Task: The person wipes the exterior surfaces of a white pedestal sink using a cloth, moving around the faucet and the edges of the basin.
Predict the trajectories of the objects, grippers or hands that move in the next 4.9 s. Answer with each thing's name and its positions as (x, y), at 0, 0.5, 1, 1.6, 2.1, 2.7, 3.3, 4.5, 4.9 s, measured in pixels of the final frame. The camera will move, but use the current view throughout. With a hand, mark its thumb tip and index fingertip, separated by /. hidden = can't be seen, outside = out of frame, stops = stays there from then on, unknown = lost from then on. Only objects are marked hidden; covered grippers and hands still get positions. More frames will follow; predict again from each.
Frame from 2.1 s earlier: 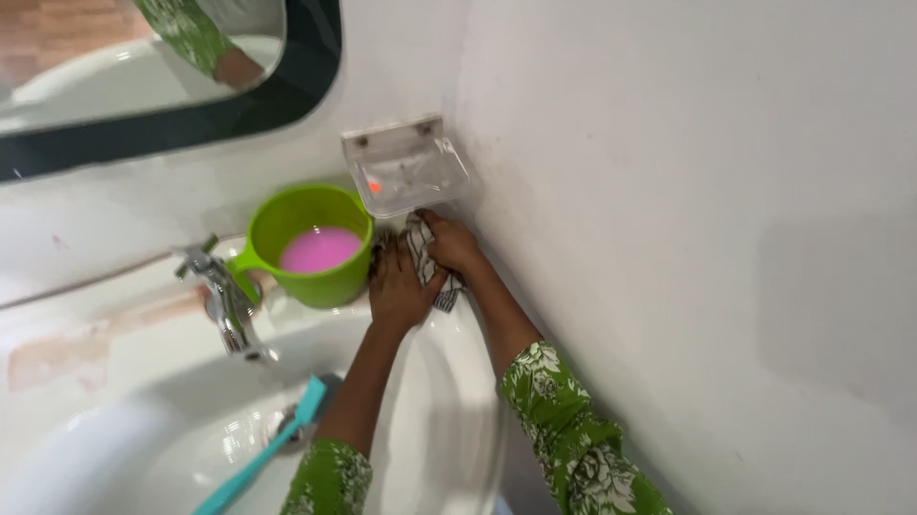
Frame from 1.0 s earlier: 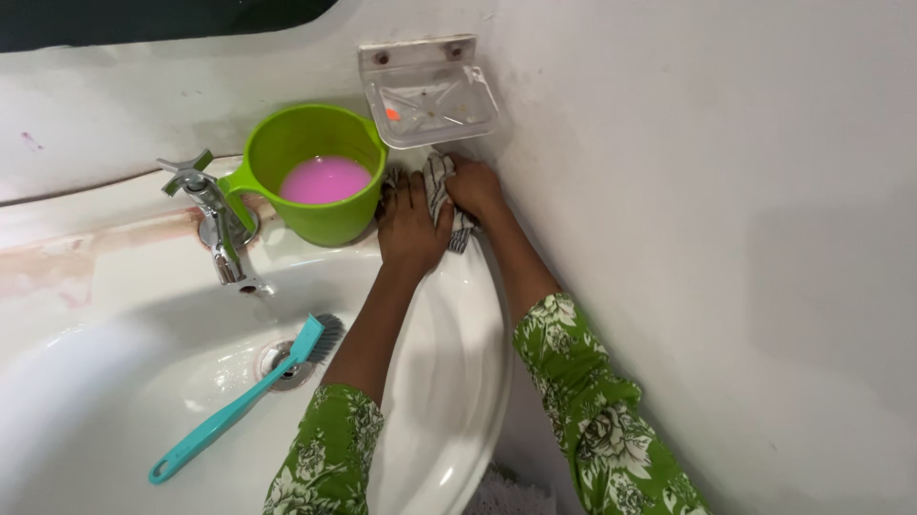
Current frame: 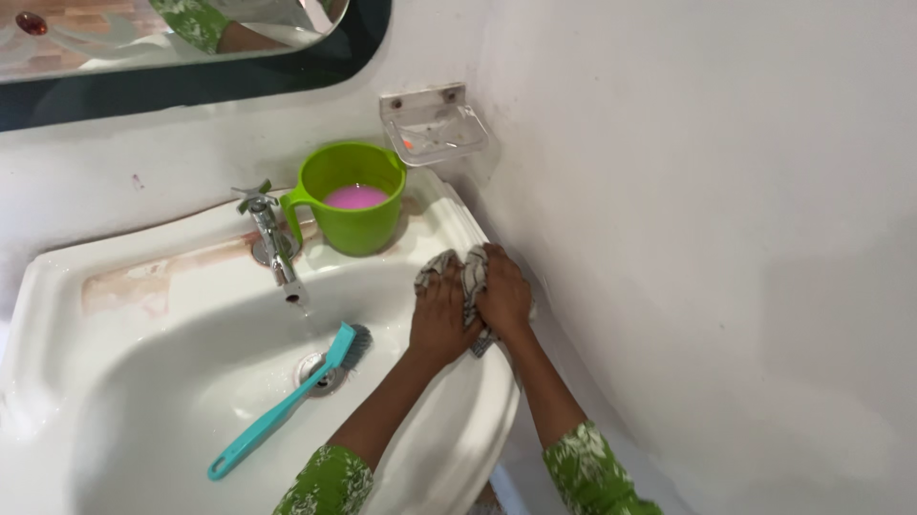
striped cleaning cloth: (467, 280) (435, 241) (427, 229) (437, 215) (358, 236) (383, 219) (386, 210) (171, 341) (269, 278)
green plastic mug: (351, 197) (351, 197) (364, 192) (337, 179) (165, 305) (92, 267) (81, 244) (87, 262) (87, 262)
left hand: (481, 319)/(456, 268) (461, 262)/(430, 239) (334, 176)/(303, 163) (268, 163)/(261, 147) (76, 307)/(58, 296) (9, 288)/outside outside (16, 397)/(11, 393) outside/(15, 395)
right hand: (487, 290)/(488, 246) (445, 235)/(428, 208) (420, 262)/(430, 194) (368, 235)/(378, 214) (346, 272)/(334, 225) (354, 247)/(358, 197) (375, 266)/(364, 214) (217, 370)/(144, 371) (299, 334)/(239, 308)

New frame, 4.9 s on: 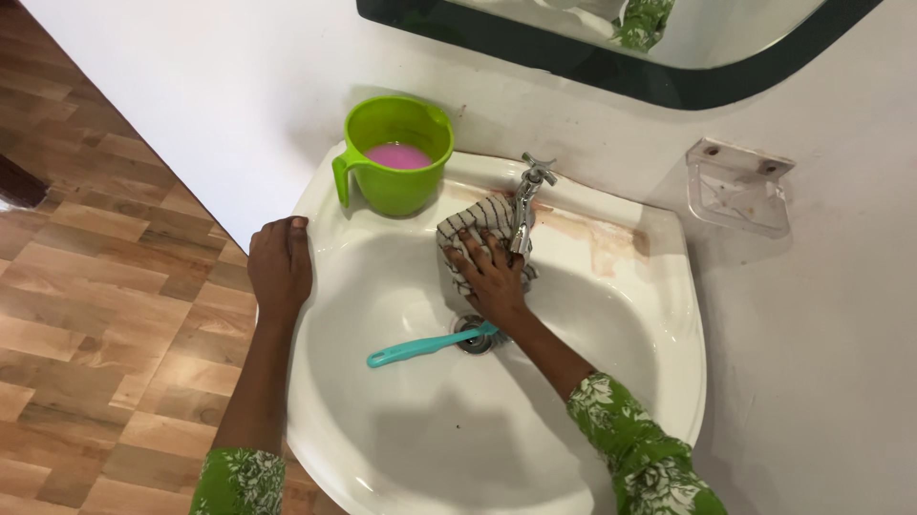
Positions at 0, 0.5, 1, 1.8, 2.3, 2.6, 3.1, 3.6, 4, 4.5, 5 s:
striped cleaning cloth: (480, 236) (341, 271) (468, 240) (566, 226) (629, 233) (600, 235) (593, 266) (553, 253) (586, 255) (613, 263) (552, 250)
left hand: (297, 225)/(303, 221) (269, 216)/(298, 224) (284, 219)/(307, 226) (295, 227)/(309, 231) (283, 223)/(293, 230) (279, 228)/(293, 234) (328, 249)/(319, 257) (328, 256)/(318, 263) (325, 262)/(316, 269) (376, 278)/(366, 271) (371, 290)/(358, 287)
right hand: (470, 292)/(449, 246) (332, 328)/(308, 284) (451, 285)/(437, 238) (561, 237)/(588, 187) (601, 268)/(612, 233) (570, 254)/(587, 225) (569, 304)/(570, 268) (536, 268)/(542, 226) (566, 268)/(581, 244) (588, 291)/(596, 256) (539, 294)/(535, 245)

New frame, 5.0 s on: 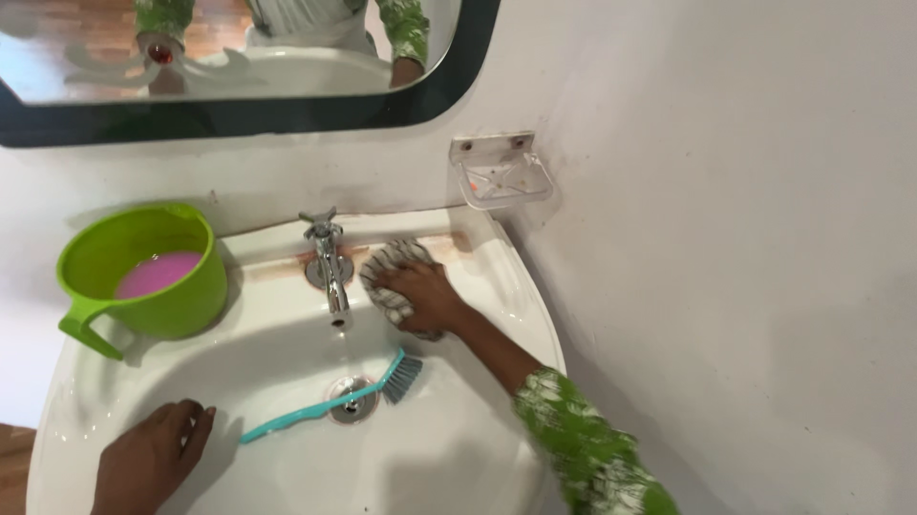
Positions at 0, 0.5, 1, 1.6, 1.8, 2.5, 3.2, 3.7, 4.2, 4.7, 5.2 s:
striped cleaning cloth: (394, 279) (354, 271) (445, 253) (441, 251) (462, 265) (514, 298) (495, 272) (504, 273) (474, 253) (537, 306) (495, 254)
left hand: (209, 418)/(193, 422) (400, 363)/(374, 318) (453, 328)/(430, 281) (472, 309)/(439, 266) (494, 315)/(461, 275) (555, 388)/(511, 327) (521, 333)/(492, 294) (537, 342)/(513, 291) (504, 292)/(475, 256) (558, 385)/(539, 331) (523, 309)/(507, 257)
right hand: (400, 327)/(375, 282) (339, 312)/(332, 264) (430, 290)/(434, 257) (436, 283)/(416, 257) (458, 283)/(448, 258) (509, 328)/(500, 299) (479, 299)/(478, 276) (506, 292)/(501, 263) (467, 258)/(475, 239) (532, 330)/(540, 295) (488, 268)/(492, 247)

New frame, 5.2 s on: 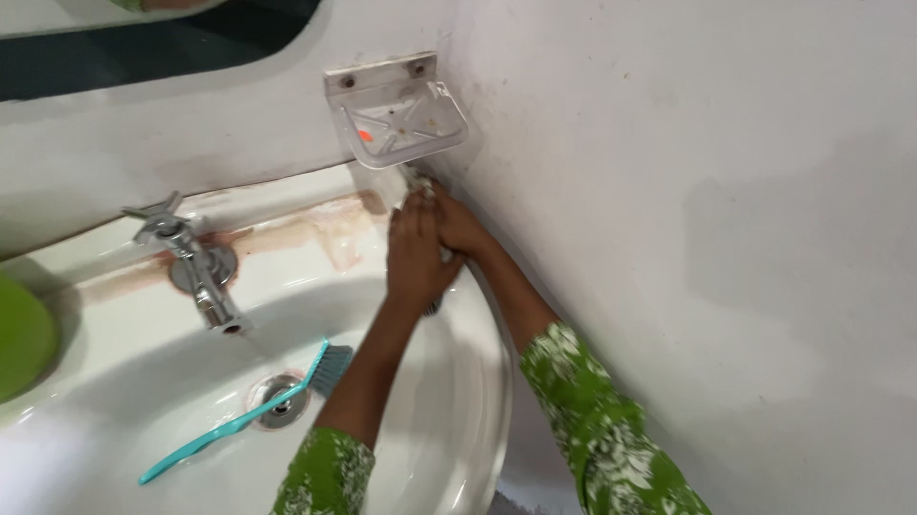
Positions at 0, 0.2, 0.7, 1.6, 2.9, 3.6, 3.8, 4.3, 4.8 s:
striped cleaning cloth: (420, 193) (419, 229) (417, 193) (430, 220) (495, 450) outside outside (498, 458) outside
left hand: (461, 253)/(429, 196) (440, 219)/(411, 170) (457, 255)/(437, 202) (466, 296)/(440, 244) outside/(534, 484) outside outside (498, 506)/(509, 476) outside
right hand: (418, 211)/(420, 184) (394, 195)/(400, 167) (415, 214)/(420, 178) (417, 255)/(426, 204) (497, 441)/(520, 387) outside outside (455, 492)/(492, 428) outside

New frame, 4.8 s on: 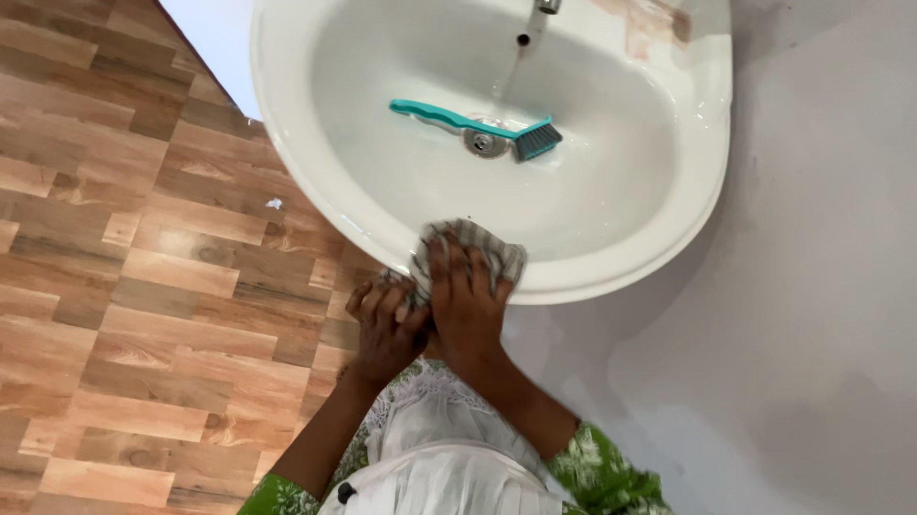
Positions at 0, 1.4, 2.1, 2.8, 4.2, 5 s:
striped cleaning cloth: (461, 260) (640, 261) (327, 210) outside outside (325, 118)
left hand: (430, 309)/(426, 301) (576, 368)/(575, 334) (298, 263)/(323, 223) outside (295, 32)/(345, 55) (342, 184)/(373, 175)
right hand: (426, 324)/(439, 246) (593, 301)/(624, 259) (338, 263)/(303, 210) (284, 22)/outside (292, 36)/(314, 26) (299, 179)/(308, 161)

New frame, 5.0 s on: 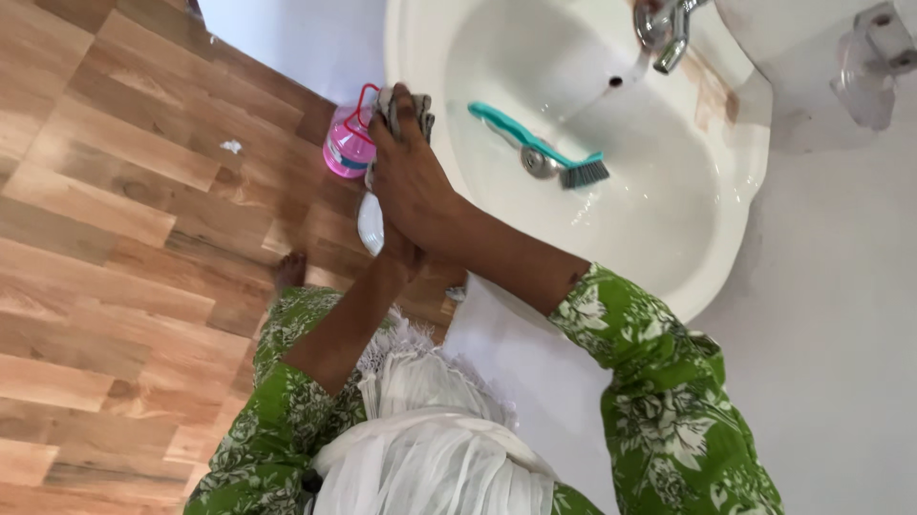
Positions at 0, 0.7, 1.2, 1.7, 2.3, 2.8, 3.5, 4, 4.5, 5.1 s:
striped cleaning cloth: (407, 114) (507, 288) (381, 98) (490, 282) (623, 355) (480, 296) (443, 270) (579, 345) (426, 223) outside
left hand: (400, 184)/(427, 177) (488, 292)/(525, 284) (362, 163)/(399, 138) (461, 280)/(487, 289) (621, 382)/(593, 342) (429, 335)/(406, 308) (432, 295)/(402, 255) (549, 375)/(541, 337) (447, 266)/(421, 219) (355, 1)/outside
right hand: (384, 184)/(392, 163) (526, 335)/(498, 319) (375, 172)/(349, 112) (520, 336)/(497, 318) (666, 361)/(673, 352) (465, 336)/(495, 282) (475, 313)/(465, 297) (595, 362)/(587, 355) (461, 305)/(474, 261) (359, 71)/outside

